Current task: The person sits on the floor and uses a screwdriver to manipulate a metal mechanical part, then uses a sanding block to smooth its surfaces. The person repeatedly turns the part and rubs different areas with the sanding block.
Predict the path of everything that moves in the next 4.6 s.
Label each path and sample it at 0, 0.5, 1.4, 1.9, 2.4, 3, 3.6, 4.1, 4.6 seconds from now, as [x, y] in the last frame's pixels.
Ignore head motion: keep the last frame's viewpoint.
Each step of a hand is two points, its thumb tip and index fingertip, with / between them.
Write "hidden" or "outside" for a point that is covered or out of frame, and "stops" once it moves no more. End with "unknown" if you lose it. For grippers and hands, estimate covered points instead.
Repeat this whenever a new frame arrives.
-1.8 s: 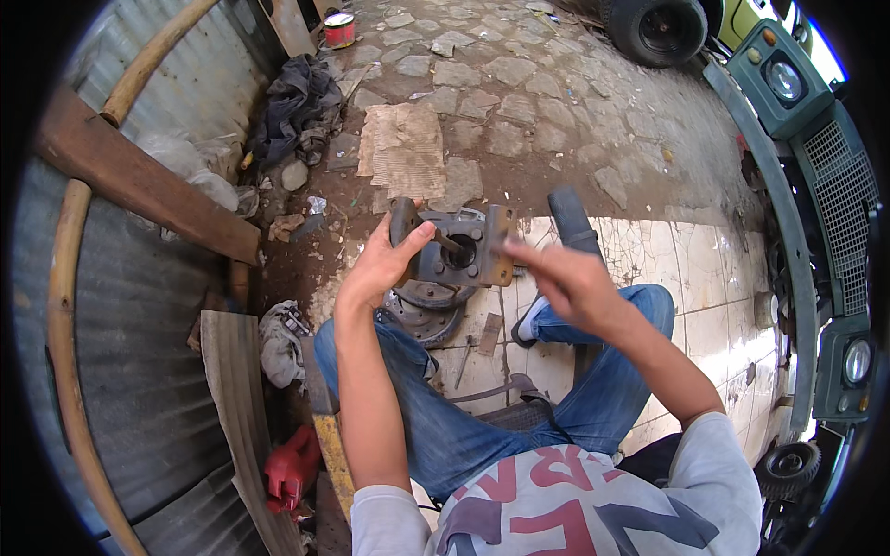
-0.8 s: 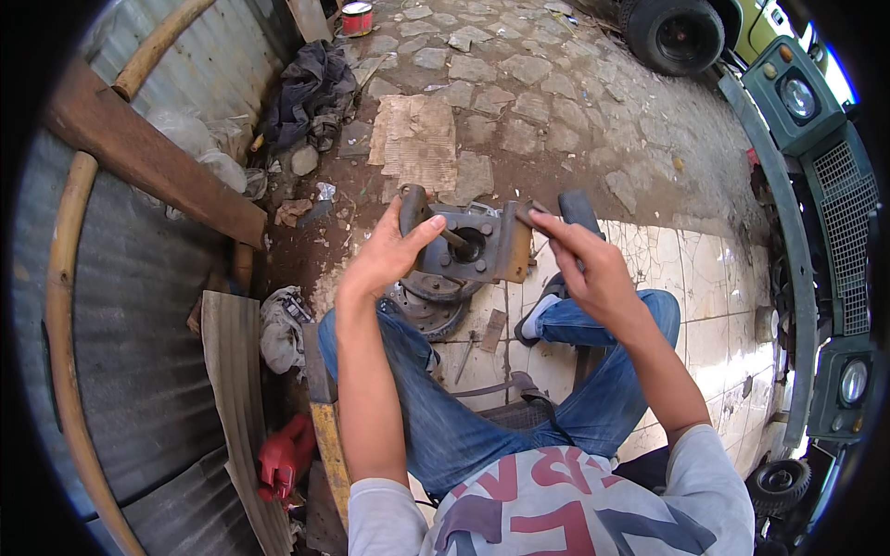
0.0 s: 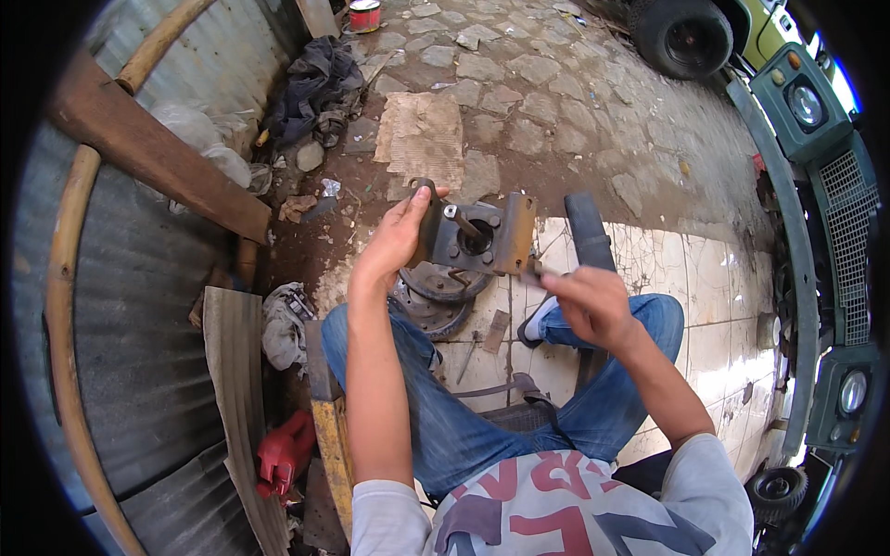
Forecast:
folded brown sandpaper: [540, 277] [533, 228] [538, 241] [586, 229] [517, 273] [540, 253] [528, 250] [511, 282] [511, 278]
left hand: [424, 185]/[446, 194] [431, 192]/[451, 199] [447, 207]/[454, 206] stops
right hand: [552, 301]/[533, 280] [549, 279]/[524, 243] [548, 286]/[533, 251] [581, 271]/[573, 228] [546, 292]/[525, 262] [542, 277]/[531, 242] [552, 277]/[527, 243] [552, 292]/[516, 252] [537, 291]/[509, 258]

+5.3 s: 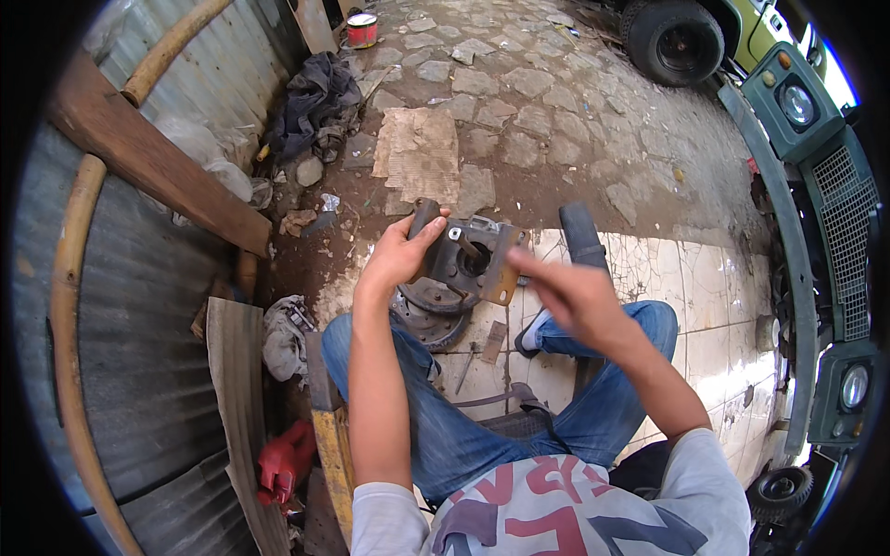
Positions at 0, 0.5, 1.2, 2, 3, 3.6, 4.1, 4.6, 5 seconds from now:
rusty metal bracket with central rod: [471, 259] [460, 253] [466, 256] [453, 263] [466, 259] [473, 270] [458, 269] [475, 264] [459, 265]
folded brown sandpaper: [519, 260] [511, 260] [524, 266] [500, 290] [493, 307] [548, 240] [514, 218] [488, 168] [463, 160]
left hand: [442, 218]/[444, 215] [447, 223]/[404, 189] [445, 230]/[409, 180] [432, 230]/[401, 185] [419, 206]/[425, 213] [432, 220]/[443, 217] [390, 268]/[402, 248] [422, 324]/[433, 294] [431, 224]/[409, 193]
right hand: [533, 293]/[507, 261] [527, 290]/[504, 257] [539, 291]/[519, 255] [517, 309]/[491, 275] [525, 311]/[491, 283] [539, 276]/[536, 242] [494, 228]/[497, 207] [467, 188]/[468, 185] [442, 198]/[447, 184]

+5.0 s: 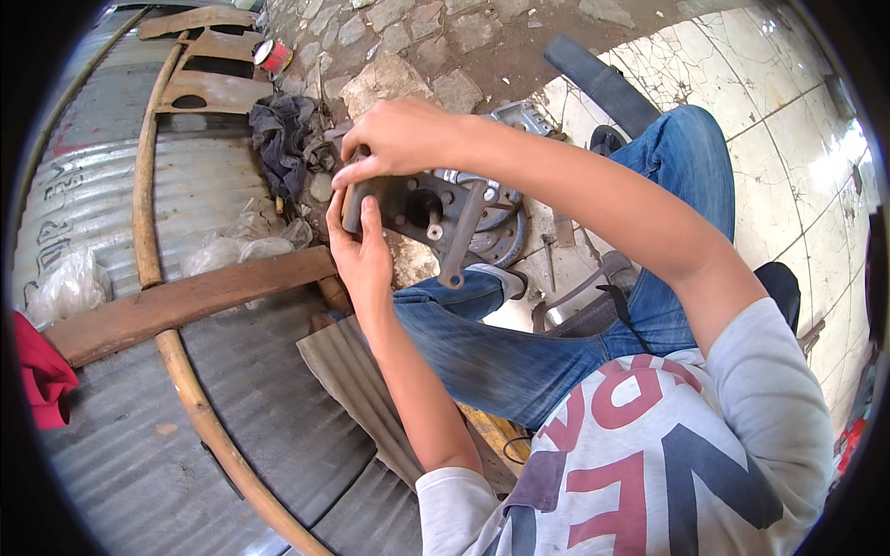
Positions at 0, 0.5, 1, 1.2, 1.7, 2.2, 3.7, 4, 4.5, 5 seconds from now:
folded brown sandpaper: [341, 136] [416, 120] [457, 100] [460, 199] [445, 173] [469, 219] [502, 165] [404, 172] [383, 180] [448, 160]
left hand: [362, 203]/[338, 187] [361, 211]/[362, 204] [361, 223]/[351, 192] [359, 222]/[349, 193] [362, 220]/[351, 189] [366, 224]/[356, 189] [375, 214]/[363, 187] [400, 203]/[376, 177] [388, 198]/[374, 177] [384, 203]/[366, 178]
right hand: [342, 185]/[355, 158] [402, 166]/[399, 130] [464, 143]/[429, 101] [488, 216]/[438, 199] [478, 197]/[431, 189] [502, 234]/[455, 225] [501, 165]/[464, 127] [420, 189]/[384, 164] [393, 194]/[382, 165] [461, 185]/[463, 145]

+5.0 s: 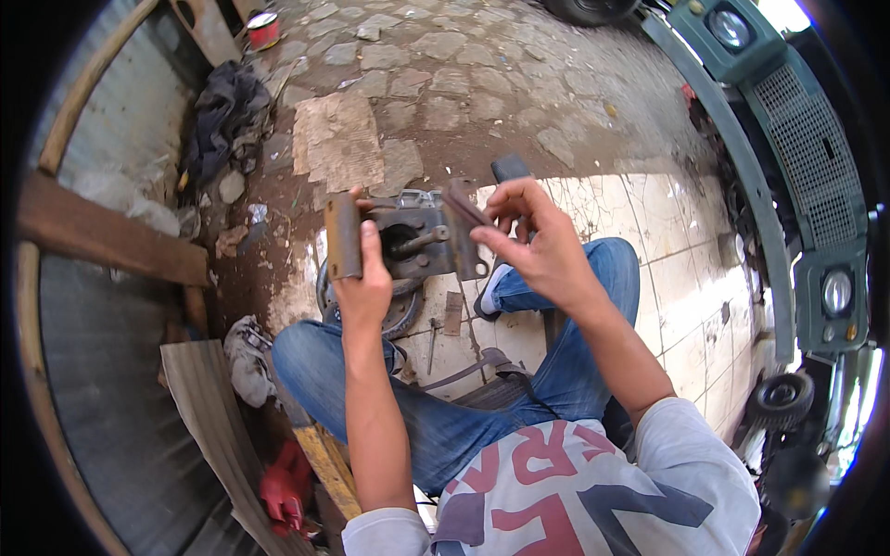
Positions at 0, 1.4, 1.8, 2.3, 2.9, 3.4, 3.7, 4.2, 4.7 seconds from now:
rusty metal bracket with central rod: [402, 240] [380, 245] [384, 243] [384, 241] [395, 241] [400, 253] [396, 260] [391, 262] [378, 259]
folded brown sandpaper: [470, 213] [462, 243] [449, 239] [488, 208] [482, 223] [461, 259] [465, 292] [494, 236] [517, 191]
left hand: [366, 224]/[357, 191] [337, 230]/[326, 198] [346, 227]/[335, 195] [346, 228]/[337, 194] [360, 227]/[353, 192] [370, 234]/[369, 200] [367, 239]/[366, 205] [360, 244]/[356, 209] [355, 243]/[339, 206]
right hand: [474, 238]/[489, 207] [468, 248]/[455, 221] [468, 263]/[456, 234] [490, 237]/[495, 221] [494, 243]/[463, 223] [489, 274]/[458, 256] [490, 295]/[460, 284] [474, 304]/[459, 291] [515, 223]/[507, 206]

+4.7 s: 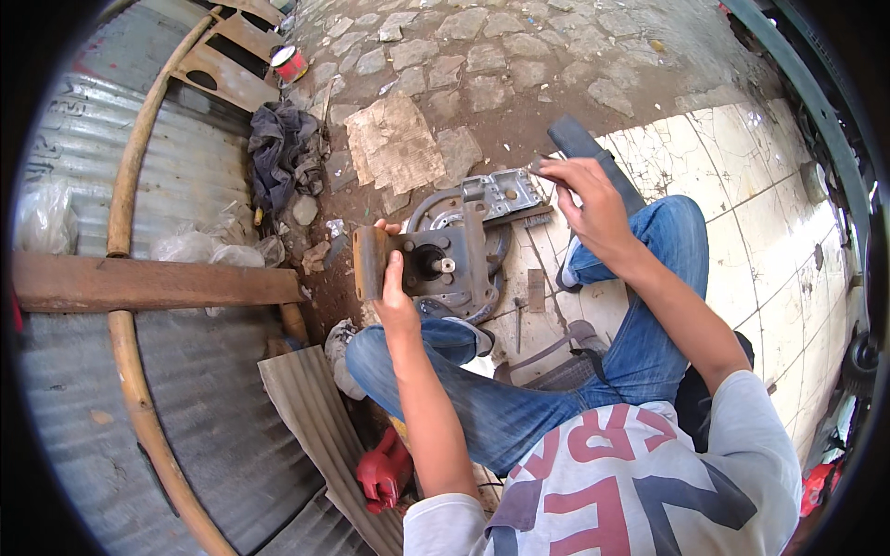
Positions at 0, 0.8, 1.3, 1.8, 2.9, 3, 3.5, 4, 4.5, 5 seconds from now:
rusty metal bracket with central rod: [426, 263] [438, 221] [443, 217] [438, 207] [422, 233] [424, 235] [405, 237] [433, 240] [443, 241] [430, 254]
folded brown sandpaper: [545, 168] [505, 215] [497, 220] hidden [445, 253] [452, 247] [453, 237] [454, 228] [455, 219] [442, 216]
left hand: [399, 254]/[379, 223] [461, 244]/[380, 216] [482, 239]/[392, 214] [472, 239]/[409, 209] [448, 307]/[429, 272] [431, 310]/[430, 278] [359, 239]/[343, 225] [402, 221]/[385, 208] [389, 223]/[412, 208] [383, 241]/[360, 248]
right hand: [551, 202]/[537, 187] [502, 227]/[499, 205] [499, 236]/[497, 208] [445, 286]/[411, 260] [482, 274]/[448, 261] [489, 268]/[453, 256] [468, 241]/[437, 231] [501, 232]/[461, 223] [498, 228]/[459, 225] [484, 237]/[445, 221]

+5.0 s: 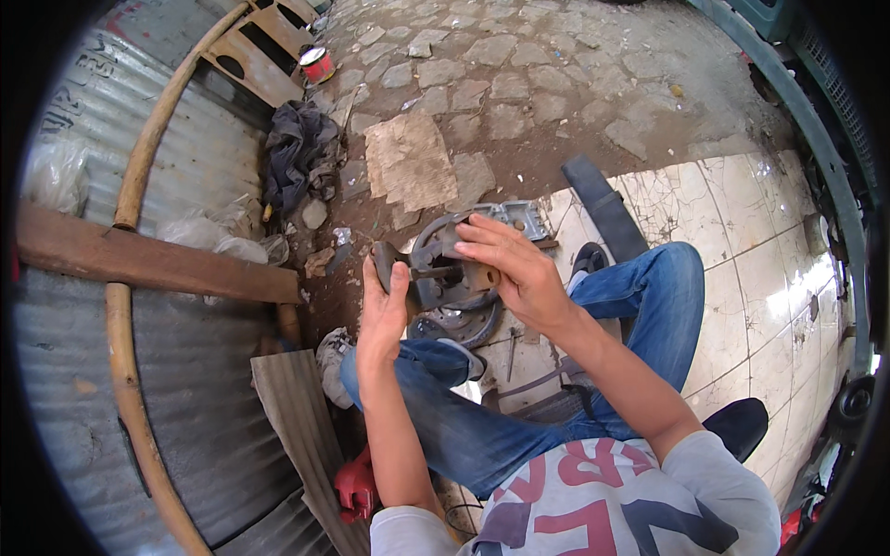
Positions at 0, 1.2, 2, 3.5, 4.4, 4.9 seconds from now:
rusty metal bracket with central rod: [438, 275] [440, 279] [429, 262] [412, 264] [449, 266] [450, 269]
folded brown sandpaper: [458, 240] hidden hidden [460, 259] [472, 248] [485, 233]
left hand: [395, 257]/[369, 259] [421, 268]/[386, 227] [414, 248]/[380, 215] [386, 242]/[382, 226] [415, 247]/[430, 234] [414, 259]/[417, 244]
right hand: [494, 265]/[460, 246] [511, 285]/[479, 275] [569, 233]/[553, 203] [497, 284]/[473, 265] [497, 272]/[483, 251] [504, 258]/[496, 237]

